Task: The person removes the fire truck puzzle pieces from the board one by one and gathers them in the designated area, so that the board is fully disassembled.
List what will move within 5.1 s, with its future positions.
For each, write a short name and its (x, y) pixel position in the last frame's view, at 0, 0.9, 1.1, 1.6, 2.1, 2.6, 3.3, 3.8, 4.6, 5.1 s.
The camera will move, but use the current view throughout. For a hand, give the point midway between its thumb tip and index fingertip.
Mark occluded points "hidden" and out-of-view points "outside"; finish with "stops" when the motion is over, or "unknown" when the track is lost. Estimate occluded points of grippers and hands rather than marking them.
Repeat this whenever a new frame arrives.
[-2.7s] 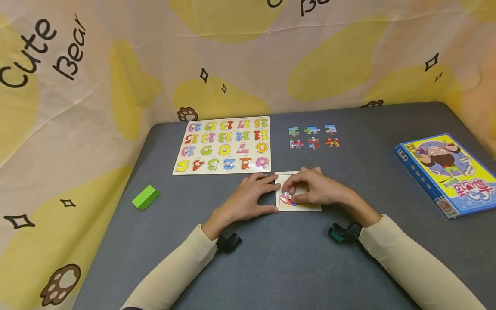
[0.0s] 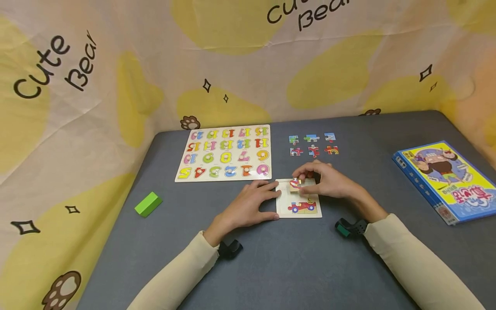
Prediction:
red and white striped puzzle piece: (295, 184) (298, 168) (298, 168) (298, 167) stops
right hand: (294, 185) (297, 168) (298, 168) (299, 169) (298, 167) (297, 166) (297, 165) (298, 165) (297, 188) (296, 196)

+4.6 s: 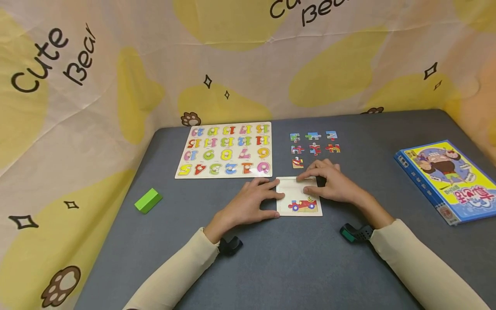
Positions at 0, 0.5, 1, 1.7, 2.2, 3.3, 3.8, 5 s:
right hand: (298, 186) (297, 195) (298, 201) (298, 203) stops

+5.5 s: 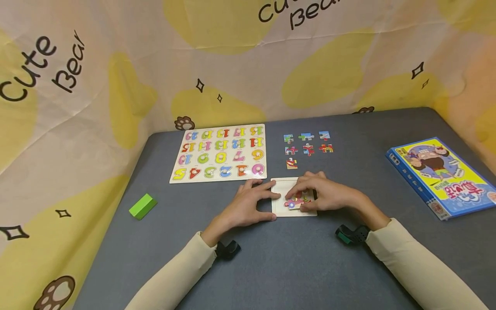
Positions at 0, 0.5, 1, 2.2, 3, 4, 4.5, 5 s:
red puzzle piece with blue wheel: (294, 203) (298, 193) (306, 181) (311, 166) (311, 165) stops
right hand: (291, 204) (296, 195) (302, 181) (309, 167) (313, 165) (312, 161) (307, 171) (306, 180)

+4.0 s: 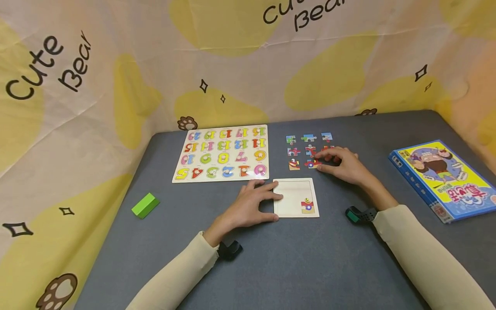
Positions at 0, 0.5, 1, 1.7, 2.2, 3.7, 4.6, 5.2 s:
right hand: (314, 163) (310, 172) (308, 181) (302, 204) stops

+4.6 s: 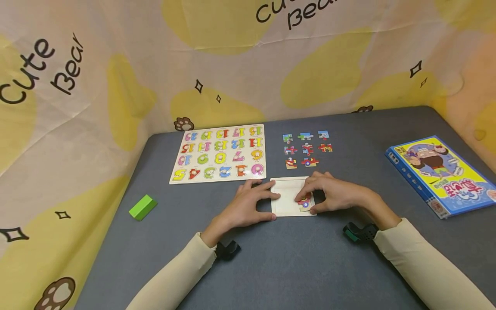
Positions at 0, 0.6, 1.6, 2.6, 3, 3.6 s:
red and yellow wheel puzzle piece: (305, 204) (304, 202) (312, 183) (330, 169) (332, 167) (329, 163)
right hand: (301, 208) (300, 205) (307, 185) (326, 169) (327, 168) (325, 164)

